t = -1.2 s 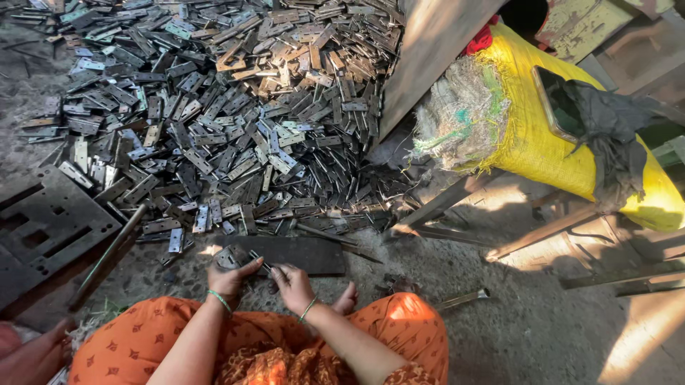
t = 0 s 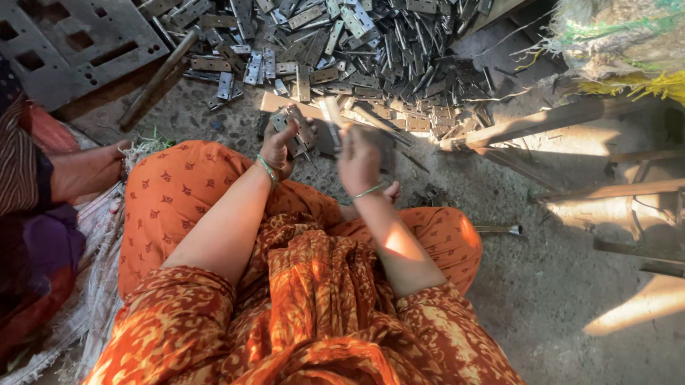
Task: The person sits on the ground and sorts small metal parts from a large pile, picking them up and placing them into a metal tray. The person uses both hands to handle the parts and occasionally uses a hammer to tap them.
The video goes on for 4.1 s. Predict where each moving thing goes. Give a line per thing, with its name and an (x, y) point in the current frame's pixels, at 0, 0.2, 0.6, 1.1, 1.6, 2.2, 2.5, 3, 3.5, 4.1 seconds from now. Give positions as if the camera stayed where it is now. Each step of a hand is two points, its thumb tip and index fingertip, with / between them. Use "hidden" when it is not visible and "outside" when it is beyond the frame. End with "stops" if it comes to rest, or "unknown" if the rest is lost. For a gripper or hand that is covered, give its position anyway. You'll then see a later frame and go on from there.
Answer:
bunch of metal hinges: (293, 127) (287, 128) (295, 120) (321, 116) (321, 121) (322, 126) stops
small metal hammer: (375, 121) (375, 121) (375, 121) (373, 115) (363, 117) (351, 110) (336, 126) (351, 114) (371, 117) (332, 120)
left hand: (295, 121)/(299, 112) (300, 126)/(300, 120) (315, 123)/(313, 116) (340, 127)/(327, 112) (337, 132)/(328, 114) (332, 133)/(330, 114) (334, 130)/(329, 117) (332, 129)/(323, 113) stops
right hand: (341, 136)/(339, 131) (295, 169)/(296, 151) (381, 146)/(380, 135) (397, 128)/(392, 117) (373, 131)/(380, 134) (358, 136)/(347, 151) (341, 137)/(341, 146) (352, 137)/(351, 150) (357, 136)/(355, 140) (339, 140)/(345, 152)

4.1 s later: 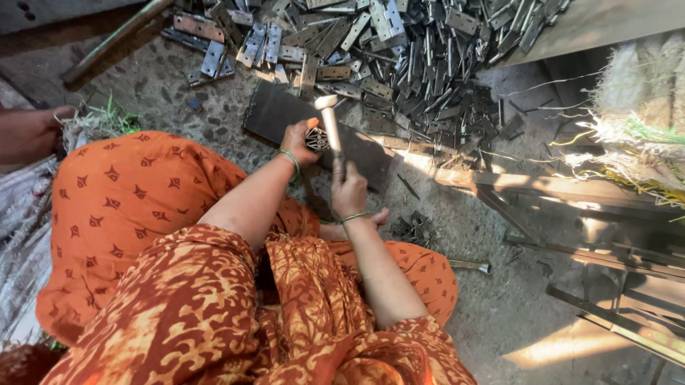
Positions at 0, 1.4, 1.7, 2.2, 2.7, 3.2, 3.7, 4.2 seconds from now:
bunch of metal hinges: (317, 139) (317, 138) (319, 139) (332, 150) outside hidden hidden hidden
small metal hammer: (333, 134) (332, 138) (355, 129) (360, 136) (347, 160) stops
left hand: (326, 147)/(324, 129) (326, 145)/(326, 126) (325, 147)/(328, 130) (349, 170)/(346, 146) unknown
right hand: (336, 162)/(340, 174) (339, 159)/(333, 175) (363, 156)/(371, 148) (366, 154)/(380, 143) (348, 177)/(354, 161) (346, 182)/(353, 172) (340, 190)/(344, 177) (354, 196)/(357, 179)

